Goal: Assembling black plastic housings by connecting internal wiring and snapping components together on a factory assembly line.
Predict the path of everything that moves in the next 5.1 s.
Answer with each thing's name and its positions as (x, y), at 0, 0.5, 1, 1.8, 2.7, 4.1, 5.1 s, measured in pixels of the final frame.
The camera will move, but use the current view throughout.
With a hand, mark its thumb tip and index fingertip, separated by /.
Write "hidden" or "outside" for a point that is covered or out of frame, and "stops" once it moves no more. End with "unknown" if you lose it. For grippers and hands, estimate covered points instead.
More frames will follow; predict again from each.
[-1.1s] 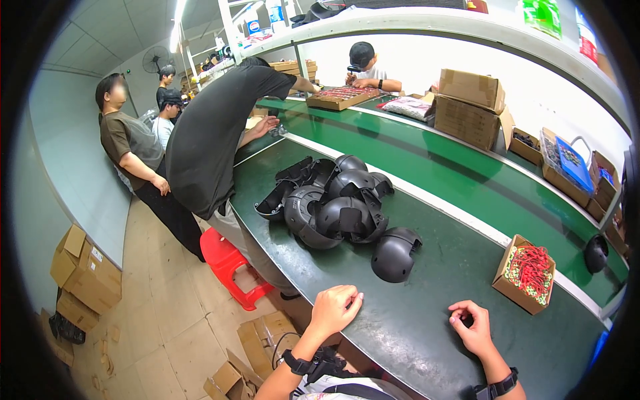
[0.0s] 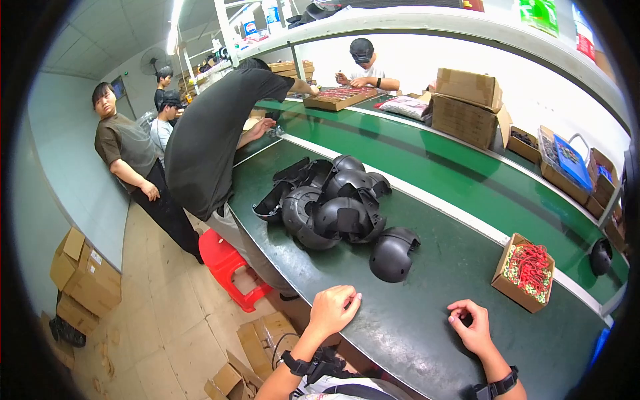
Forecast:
small cardboard box of green batteries with red wires: (524, 272) (524, 272) (524, 272) (524, 272) (524, 272) (506, 282) (493, 265)
left hand: (359, 295)/(349, 301) (355, 300)/(362, 286) (351, 298)/(357, 287) (362, 301)/(367, 288) (349, 298)/(356, 285) (347, 292)/(352, 285) (342, 296)/(347, 288)
right hand: (450, 317)/(451, 310) (431, 324)/(432, 308) (435, 321)/(441, 309) (445, 325)/(454, 306) (447, 314)/(458, 286) (512, 320)/(537, 297) (486, 302)/(512, 298)

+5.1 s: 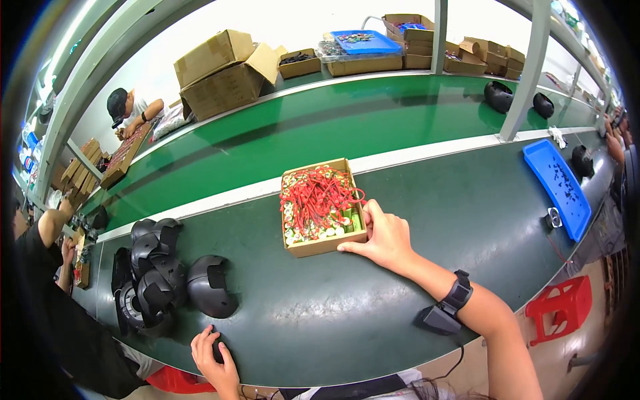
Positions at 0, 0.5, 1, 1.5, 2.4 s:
small cardboard box of green batteries with red wires: (322, 207) (318, 203) (333, 202) (339, 199) (337, 198)
left hand: (223, 346)/(219, 337) outside unknown
right hand: (341, 248)/(369, 220) (339, 240)/(367, 213) (355, 236)/(376, 214) (369, 231)/(379, 207) (368, 225)/(382, 207)

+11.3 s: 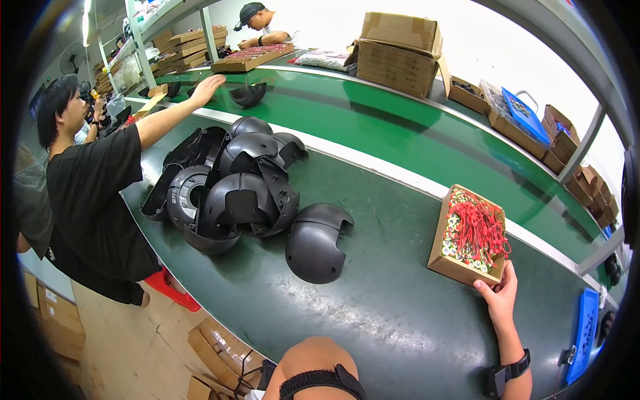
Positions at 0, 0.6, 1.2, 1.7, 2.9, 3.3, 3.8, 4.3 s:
black plastic housing with red wires: (248, 95) (248, 95) (248, 95) (280, 97) (377, 345) (380, 345) (389, 364) (393, 362)
right hand: (475, 281)/(492, 269) (520, 262)/(518, 260) (287, 121)/(289, 94) (280, 112)/(279, 109) (429, 362)/(429, 346) (426, 354)/(409, 342) (412, 373)/(421, 344) outside/(420, 397)

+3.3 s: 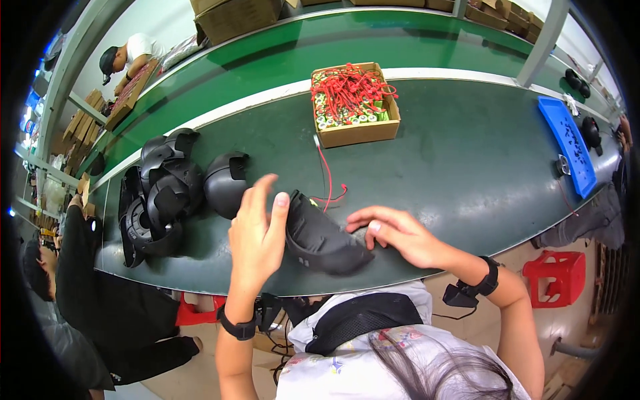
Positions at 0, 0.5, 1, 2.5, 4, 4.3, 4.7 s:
black plastic housing with red wires: (322, 238) (338, 250) (338, 247) (324, 251) (284, 282) (273, 286) (221, 274)
left hand: (281, 192)/(271, 180) (368, 287)/(348, 241) (366, 289)/(345, 241) (303, 270)/(330, 240) (262, 293)/(293, 263) (251, 293)/(282, 265) (205, 288)/(224, 262)
right hand: (369, 226)/(350, 223) (363, 248)/(355, 219) (375, 280)/(373, 269) (360, 235)/(363, 226) (300, 258)/(280, 241) (292, 260)/(268, 238) (253, 176)/(214, 170)

